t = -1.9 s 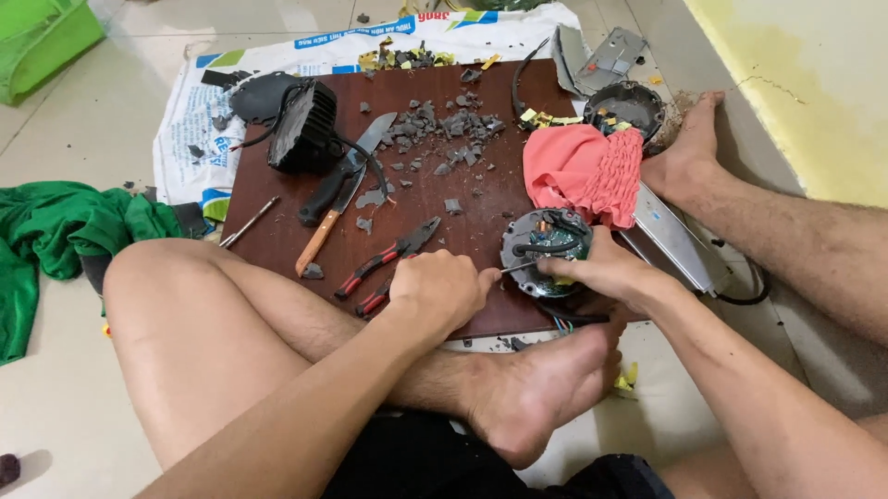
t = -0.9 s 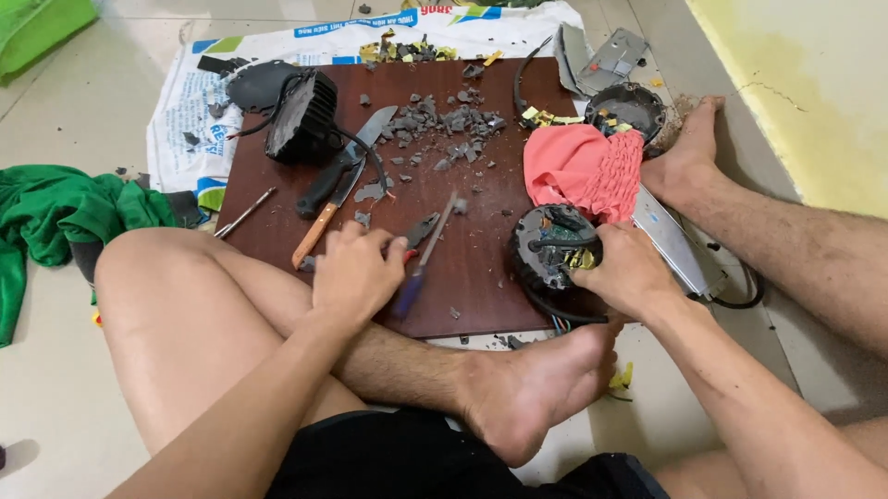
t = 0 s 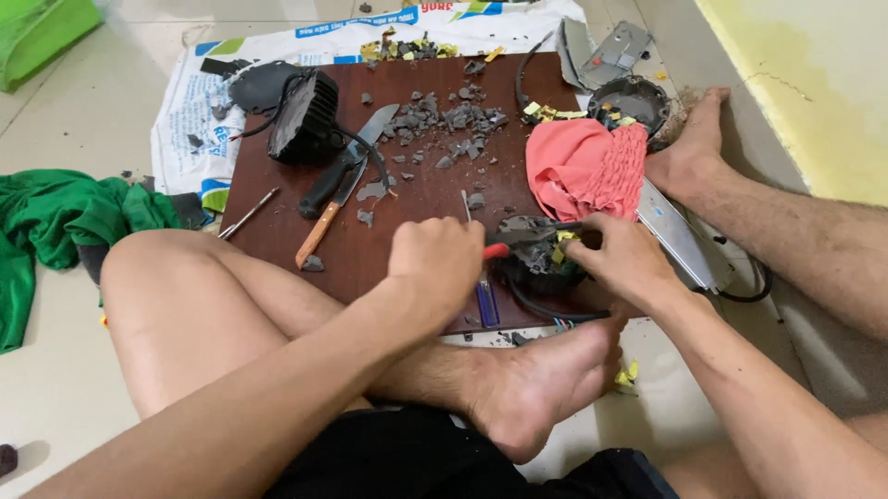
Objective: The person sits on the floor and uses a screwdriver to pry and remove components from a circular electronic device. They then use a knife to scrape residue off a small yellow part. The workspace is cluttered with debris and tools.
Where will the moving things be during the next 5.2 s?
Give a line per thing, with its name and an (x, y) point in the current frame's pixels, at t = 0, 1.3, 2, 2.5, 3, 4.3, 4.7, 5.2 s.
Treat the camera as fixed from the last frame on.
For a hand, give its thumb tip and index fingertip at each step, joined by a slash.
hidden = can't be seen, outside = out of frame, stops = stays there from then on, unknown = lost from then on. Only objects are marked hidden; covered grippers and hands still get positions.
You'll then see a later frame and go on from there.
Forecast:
blue-handled screwdriver: (481, 274) (481, 274) (481, 274) (481, 274) (481, 274) (481, 274) (481, 274) (450, 246)
red and black pliers: (493, 251) (509, 256) (483, 211) (484, 207) (494, 251) (438, 268) (417, 242) (397, 257)
round black housing with circuit board: (540, 255) (543, 250) (549, 251) (546, 249) (551, 247) (598, 217) stops
small yellow-taped transformer: (562, 245) (571, 244) hidden hidden (559, 227) (491, 223) stops
small yellow and black fragment: hidden hidden (573, 236) (691, 315) stops
left hand: (457, 251)/(459, 242) (480, 282)/(470, 286) (510, 240)/(479, 215) (517, 237)/(484, 216) (508, 249)/(494, 255) (429, 283)/(413, 274) (430, 268)/(411, 244) (445, 282)/(438, 265)
right hand: (565, 247)/(578, 234) (564, 264)/(572, 234) (570, 251)/(573, 228) (566, 231)/(573, 231) (592, 212)/(593, 219) (645, 186)/(652, 211) (534, 217)/(548, 197) (495, 239)/(510, 213)

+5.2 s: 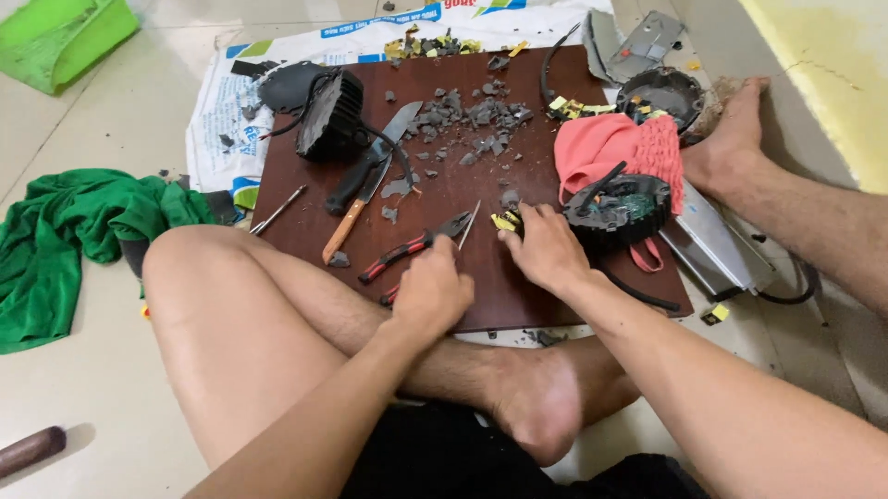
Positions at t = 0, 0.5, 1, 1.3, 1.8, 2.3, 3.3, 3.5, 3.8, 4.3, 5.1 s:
blue-handled screwdriver: (461, 243) (440, 237) stops
small yellow-taped transformer: (506, 220) (497, 235) (499, 239) (499, 242) (490, 253) (485, 248) (492, 254) (487, 270) (504, 245) (495, 241) (471, 232)
strip of yellow tape: hidden hidden hidden hidden hidden hidden hidden (514, 256) (525, 225) (534, 231) (510, 262)
left hand: (458, 279)/(451, 261) (499, 237)/(486, 239) (509, 252)/(497, 244) (509, 260)/(498, 250) (496, 270)/(492, 245) (498, 269)/(491, 243) (505, 274)/(500, 254) (496, 285)/(483, 274) (513, 274)/(502, 252) (520, 256)/(505, 240) (493, 244)/(467, 223)
right hand: (509, 235)/(524, 210) (499, 256)/(518, 236) (521, 243)/(510, 224) (520, 252)/(510, 236) (509, 259)/(500, 242) (506, 247)/(501, 246) (513, 238)/(516, 262) (511, 253)/(521, 270) (539, 209)/(538, 226) (540, 218)/(538, 224) (519, 255)/(523, 254)

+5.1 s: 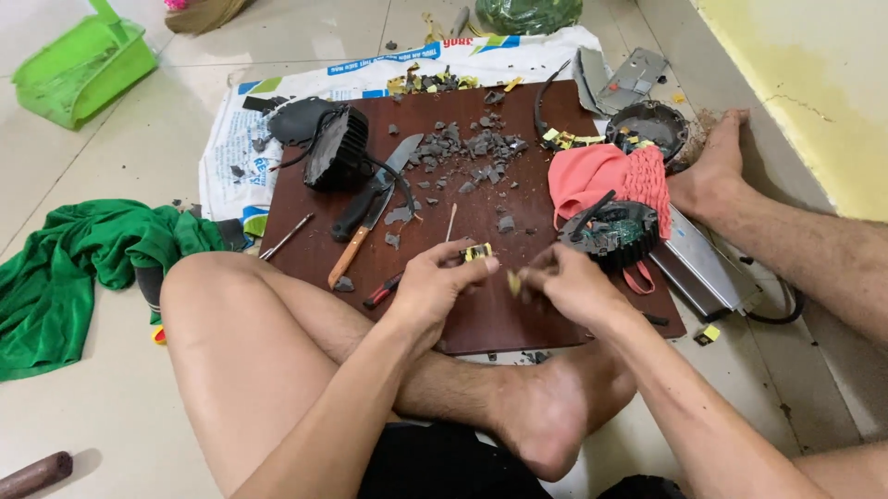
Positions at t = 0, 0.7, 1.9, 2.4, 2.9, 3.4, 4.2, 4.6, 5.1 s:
small yellow-taped transformer: (477, 254) (507, 282) (542, 252) (536, 249) (528, 238) (524, 241) (532, 242) (535, 247) (528, 247)
knife with orange wooden handle: (362, 231) (362, 231) (502, 237) (547, 258) (515, 233) (520, 244) (537, 251) (544, 248) (535, 255)
strip of yellow tape: (515, 283) (517, 167) stops
left hand: (498, 265)/(474, 246) (488, 254)/(491, 293) (526, 250)/(537, 231) (536, 270)/(535, 238) (503, 247)/(511, 234) (513, 254)/(514, 235) (531, 262)/(526, 232) (534, 260)/(533, 238) (530, 263)/(523, 244)
right hand: (523, 276)/(528, 275) (509, 277)/(511, 264) (553, 235)/(542, 247) (550, 243)/(545, 254) (543, 250)/(536, 239) (544, 248)/(539, 236) (554, 230)/(539, 240) (555, 234)/(539, 244) (546, 235)/(530, 246)

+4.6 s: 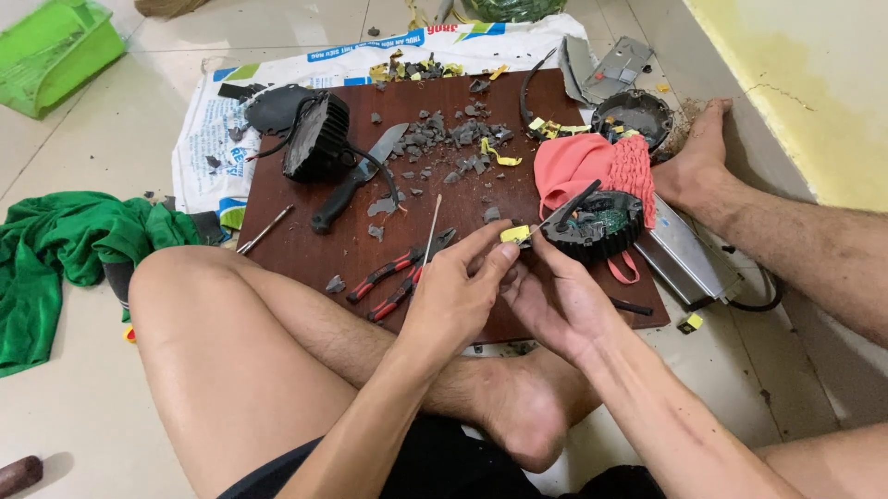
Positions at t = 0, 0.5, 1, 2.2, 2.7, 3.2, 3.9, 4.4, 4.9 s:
small yellow-taped transformer: (516, 237) (509, 237) (511, 246) (505, 251) (508, 261) (511, 238) (509, 242) (509, 254) (505, 251)
knife with orange wooden handle: (524, 238) (516, 246) (510, 243) (505, 253) (505, 252) (464, 222) (504, 252) (503, 246) (506, 257)
left hand: (515, 251)/(514, 227) (511, 253)/(504, 233) (514, 254)/(519, 236) (499, 265)/(506, 237) (496, 270)/(504, 248) (457, 224)/(465, 219) (500, 259)/(509, 233) (488, 257)/(502, 231) (493, 268)/(505, 237)
right hand: (536, 224)/(520, 233) (527, 225)/(511, 236) (522, 228)/(519, 252) (520, 228)/(516, 259) (519, 238)/(509, 259) (532, 223)/(528, 232) (530, 231)/(524, 241) (524, 236)/(517, 236) (523, 237)/(513, 248)

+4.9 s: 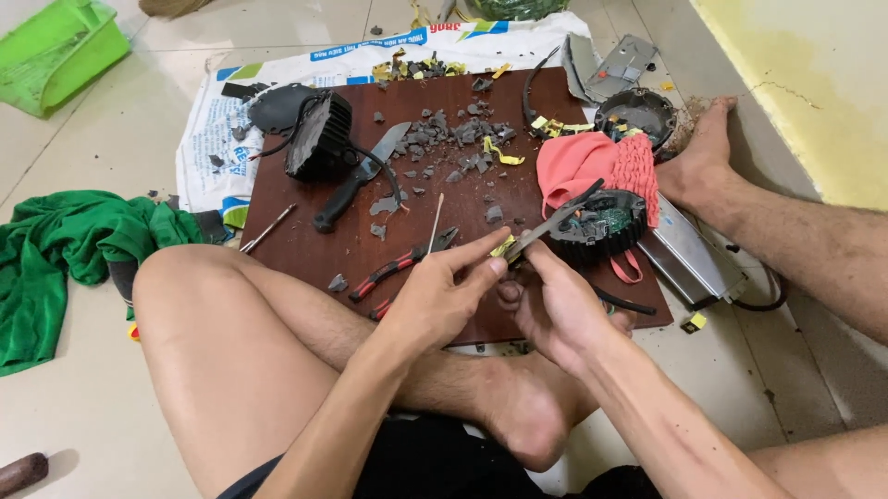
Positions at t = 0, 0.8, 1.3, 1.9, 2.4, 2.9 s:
knife with orange wooden handle: (508, 255) (500, 259) (511, 257) (503, 224) (483, 218) (445, 219)
left hand: (494, 267)/(507, 236) (497, 267)/(507, 238) (498, 274)/(510, 250) (497, 233)/(506, 223) (497, 245)/(501, 236) (470, 227)/(477, 242)
right hand: (524, 236)/(515, 247) (523, 237)/(522, 253) (522, 241)/(516, 265) (539, 224)/(531, 225) (529, 231)/(514, 238) (523, 228)/(507, 230)

